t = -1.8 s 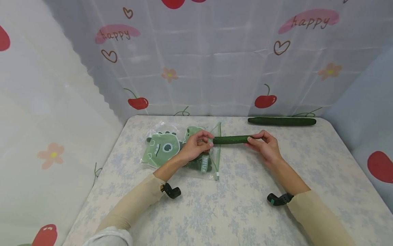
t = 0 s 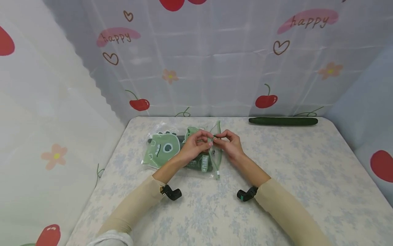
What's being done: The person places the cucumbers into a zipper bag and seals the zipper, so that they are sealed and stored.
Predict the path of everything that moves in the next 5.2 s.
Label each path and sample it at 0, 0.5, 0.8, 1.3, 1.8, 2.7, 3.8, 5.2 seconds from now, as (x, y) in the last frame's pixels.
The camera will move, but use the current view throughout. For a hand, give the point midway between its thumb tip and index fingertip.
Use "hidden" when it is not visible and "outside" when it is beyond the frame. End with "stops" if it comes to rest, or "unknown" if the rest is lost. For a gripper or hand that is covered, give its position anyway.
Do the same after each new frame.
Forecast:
long green cucumber: (283, 121) (283, 121) (283, 121) (283, 121) (283, 121) (285, 124) (287, 129) (267, 139)
right hand: (217, 139) (219, 142) (217, 143) (233, 142) (274, 126) (316, 123) (321, 137) (307, 144)

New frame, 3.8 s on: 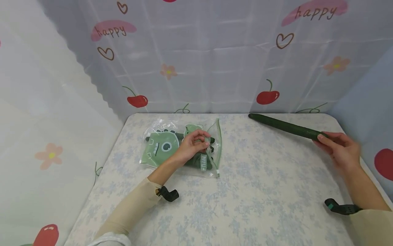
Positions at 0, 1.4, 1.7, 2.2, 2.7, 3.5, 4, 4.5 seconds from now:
long green cucumber: (289, 127) (268, 138) (254, 137) (229, 136) (216, 135) (199, 133) (190, 131) (185, 129)
right hand: (324, 135) (310, 143) (295, 141) (267, 136) (250, 135) (230, 133) (221, 131) (218, 128)

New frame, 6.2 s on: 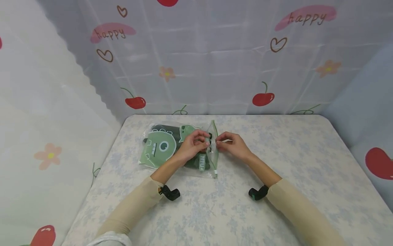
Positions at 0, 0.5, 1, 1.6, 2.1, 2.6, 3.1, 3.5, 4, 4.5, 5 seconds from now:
left hand: (211, 139) (215, 140) (217, 143) (211, 170) (210, 176) (210, 177) (211, 172) stops
right hand: (219, 142) (225, 153) (224, 161) (219, 175) (219, 175) (219, 174) (217, 170) (217, 170) (221, 166) (221, 157) (222, 149)

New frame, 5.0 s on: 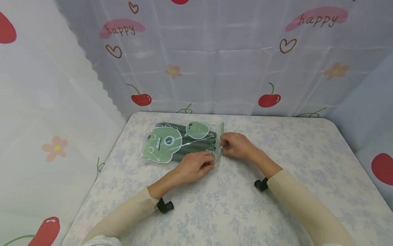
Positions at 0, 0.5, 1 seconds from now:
right hand: (227, 148) (226, 140) (227, 131)

